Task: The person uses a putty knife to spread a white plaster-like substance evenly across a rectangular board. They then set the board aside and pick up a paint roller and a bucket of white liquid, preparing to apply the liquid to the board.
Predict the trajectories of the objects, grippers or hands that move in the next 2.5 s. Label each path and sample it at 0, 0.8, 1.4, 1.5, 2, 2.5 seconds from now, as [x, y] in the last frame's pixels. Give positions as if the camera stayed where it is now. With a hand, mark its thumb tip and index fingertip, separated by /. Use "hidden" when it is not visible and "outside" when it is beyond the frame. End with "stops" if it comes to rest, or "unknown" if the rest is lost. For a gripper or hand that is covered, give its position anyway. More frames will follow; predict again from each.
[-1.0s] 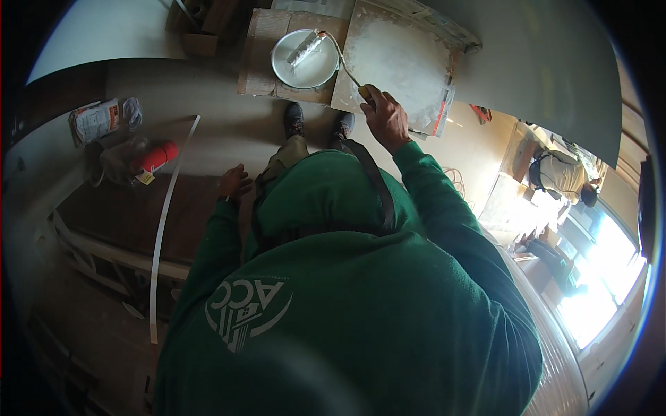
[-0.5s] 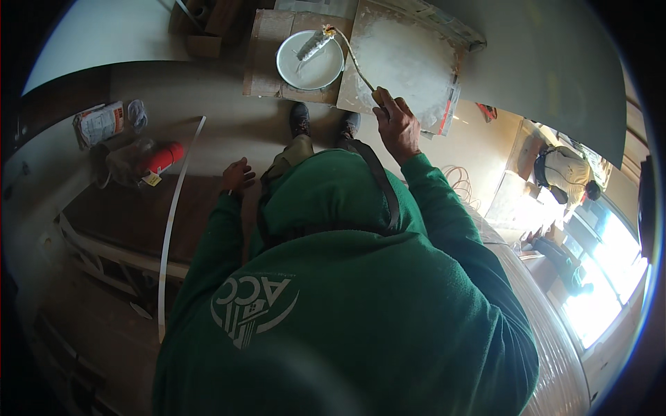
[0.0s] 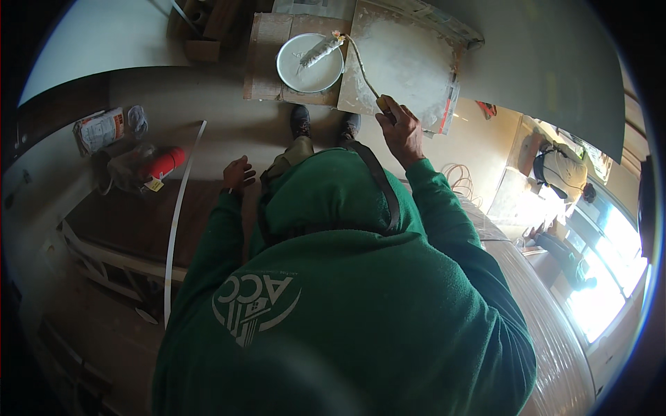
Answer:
paint roller with yellow handle: [360, 63] [347, 72] [325, 82] [325, 83] [336, 80] [343, 68]
right hand: [381, 116]/[385, 98] [371, 124]/[370, 116] [371, 130]/[363, 130] [370, 130]/[363, 130] [367, 128]/[364, 122] [363, 115]/[366, 99]

